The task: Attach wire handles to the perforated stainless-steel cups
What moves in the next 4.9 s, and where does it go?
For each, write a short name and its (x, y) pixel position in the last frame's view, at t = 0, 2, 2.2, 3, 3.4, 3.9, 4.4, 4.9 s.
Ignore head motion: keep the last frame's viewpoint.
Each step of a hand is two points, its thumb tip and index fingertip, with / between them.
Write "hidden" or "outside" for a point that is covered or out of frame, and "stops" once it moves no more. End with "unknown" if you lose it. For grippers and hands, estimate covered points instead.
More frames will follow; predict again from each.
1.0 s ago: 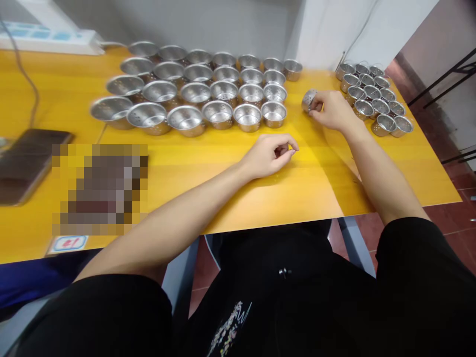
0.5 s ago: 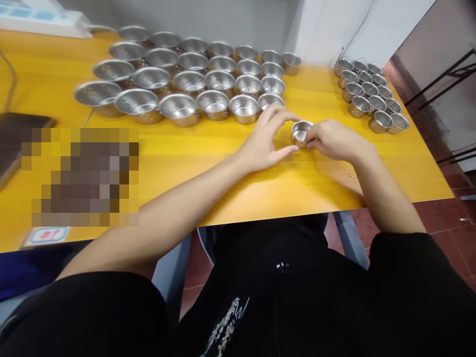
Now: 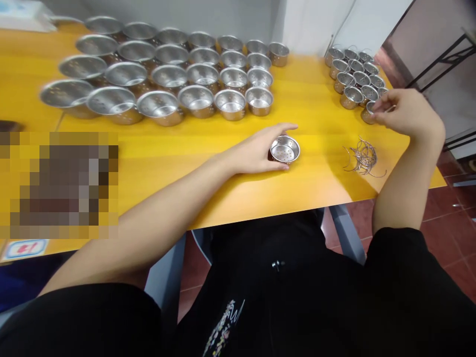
thin curved wire handle: hidden hidden hidden (288, 110) (283, 112) (286, 111) (303, 110) (303, 101)
left hand: (289, 171)/(297, 128) (290, 172)/(296, 133) (290, 173)/(296, 132) (290, 127)/(284, 134) (286, 121)/(282, 128) (288, 132)/(281, 109) (289, 174)/(289, 137) (288, 170)/(288, 131)

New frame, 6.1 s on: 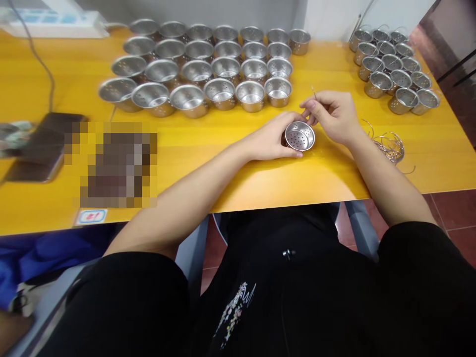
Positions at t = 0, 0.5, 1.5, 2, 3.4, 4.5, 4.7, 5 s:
perforated steel cup: (299, 137) (299, 138) (299, 138) (299, 138) (297, 129) stops
thin curved wire handle: (315, 98) (313, 99) (312, 105) (308, 105) (330, 85) (315, 101) (316, 102) (312, 107)
left hand: (304, 161)/(305, 123) (305, 162)/(306, 126) (304, 160)/(306, 127) (304, 161)/(308, 127) (297, 149)/(299, 116) stops
right hand: (307, 101)/(299, 112) (301, 102)/(300, 116) (299, 107)/(300, 119) (300, 109)/(302, 121) (329, 76)/(325, 105) (317, 73)/(326, 114) (315, 88)/(326, 117) (311, 98)/(323, 121)

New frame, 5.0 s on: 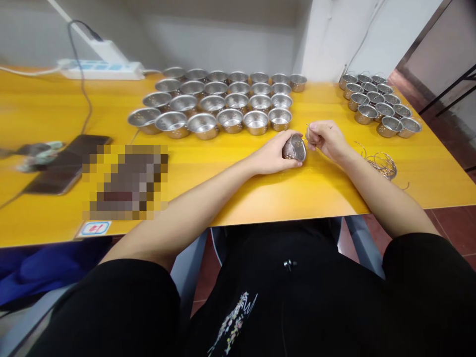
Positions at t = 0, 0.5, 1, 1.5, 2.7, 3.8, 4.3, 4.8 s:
perforated steel cup: (294, 150) (293, 147) (292, 147) (293, 148) (291, 145) (289, 136) (289, 140) (290, 144)
thin curved wire handle: (309, 130) (306, 134) (305, 137) (305, 136) (301, 141) hidden (302, 133) (299, 136)
left hand: (298, 166)/(301, 138) (295, 166)/(300, 136) (296, 166)/(299, 138) (296, 166)/(300, 139) (299, 168)/(293, 140) (304, 153)/(295, 125) (295, 131)/(294, 133) (296, 134)/(293, 139)
right hand: (307, 122)/(319, 141) (304, 127)/(321, 144) (302, 130)/(318, 147) (303, 131)/(318, 148) (292, 154)/(310, 152) (294, 139)/(301, 146) (300, 120)/(300, 134) unknown

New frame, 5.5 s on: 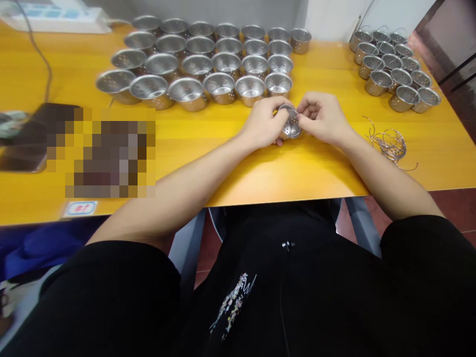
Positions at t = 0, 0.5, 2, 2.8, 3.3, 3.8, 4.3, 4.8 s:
left hand: (294, 112)/(293, 117) (284, 113)/(292, 119) (298, 126)/(299, 109) (296, 129)/(301, 112) stops
right hand: (283, 123)/(299, 117) (292, 126)/(298, 122) (283, 106)/(308, 115) (283, 107)/(308, 115) (282, 108)/(307, 117) (282, 112)/(306, 119) (277, 110)/(300, 120) (279, 109)/(299, 121)

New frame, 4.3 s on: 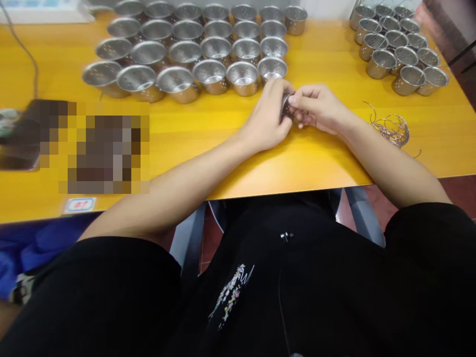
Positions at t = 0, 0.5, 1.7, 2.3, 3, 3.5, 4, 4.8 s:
perforated steel cup: (286, 106) (285, 105) (285, 95) (279, 94) (282, 94) (285, 101) (283, 102) (282, 103)
left hand: (294, 116)/(295, 100) (293, 117)/(295, 101) (286, 89)/(291, 75) (266, 52)/(289, 98) (281, 66)/(286, 74) (289, 86)/(296, 87) (283, 87)/(291, 89) (280, 86)/(290, 90)
right hand: (271, 97)/(296, 108) (273, 97)/(295, 109) (285, 100)/(302, 99) (278, 87)/(294, 89) (278, 95)/(296, 108) (279, 114)/(298, 123) (284, 111)/(300, 121) (282, 111)/(300, 122)

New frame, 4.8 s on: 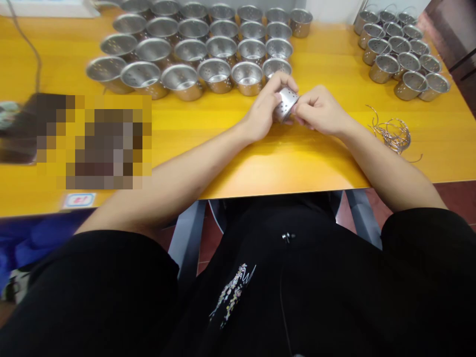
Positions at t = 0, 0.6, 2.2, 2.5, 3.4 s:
perforated steel cup: (286, 104) (285, 103) (284, 84) stops
left hand: (284, 86)/(294, 91) (284, 87)/(293, 89) (299, 93)/(295, 73) (294, 87)/(284, 69) (300, 90)/(285, 68)
right hand: (286, 111)/(303, 123) (283, 110)/(301, 122) (280, 106)/(293, 120) (281, 103)/(293, 118) (284, 99)/(292, 115)

